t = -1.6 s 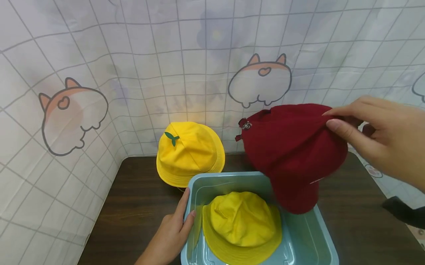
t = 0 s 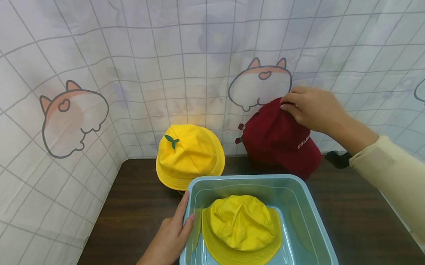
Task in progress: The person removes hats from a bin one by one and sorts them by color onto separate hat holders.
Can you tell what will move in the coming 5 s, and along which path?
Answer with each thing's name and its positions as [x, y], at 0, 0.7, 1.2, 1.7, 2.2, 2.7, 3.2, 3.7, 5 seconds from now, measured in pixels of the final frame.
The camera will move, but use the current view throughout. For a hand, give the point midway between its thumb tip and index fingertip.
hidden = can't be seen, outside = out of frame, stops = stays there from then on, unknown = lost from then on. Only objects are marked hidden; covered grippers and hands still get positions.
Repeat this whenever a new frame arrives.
dark red baseball cap: [281, 135] [280, 139] [278, 140] [278, 141] [279, 140] [279, 140] [279, 140] [279, 140] [276, 142]
left hand: [194, 198] [194, 199] [194, 199] [196, 197] [207, 155] [243, 128] [249, 129] [248, 133] [243, 138]
right hand: [279, 107] [278, 121] [277, 126] [284, 121] [315, 119] [322, 146] [311, 165] [307, 169] [302, 169]

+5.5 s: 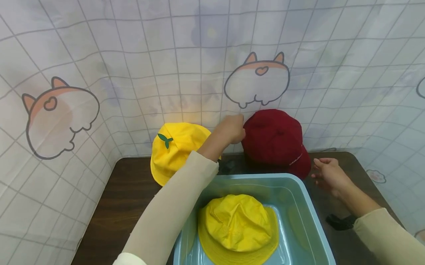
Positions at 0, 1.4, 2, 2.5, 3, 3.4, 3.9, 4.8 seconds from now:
left hand: [241, 129] [194, 185] [182, 188] [186, 193] stops
right hand: [310, 157] [247, 182] [231, 199] [230, 208] [232, 210] [237, 208] [238, 210] [243, 195]

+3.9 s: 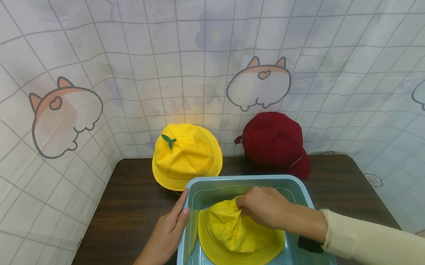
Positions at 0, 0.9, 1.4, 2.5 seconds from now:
plain yellow bucket hat: [239, 228] [240, 219] [240, 200] [195, 125]
right hand: [239, 211] [246, 196] [249, 169] [205, 88]

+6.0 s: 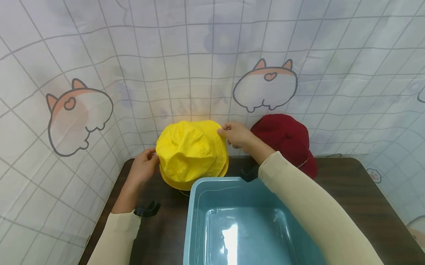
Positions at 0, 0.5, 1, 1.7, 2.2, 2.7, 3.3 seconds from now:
right hand: [218, 133] [223, 130] [222, 135] [221, 144] [223, 157] [221, 160] [222, 162]

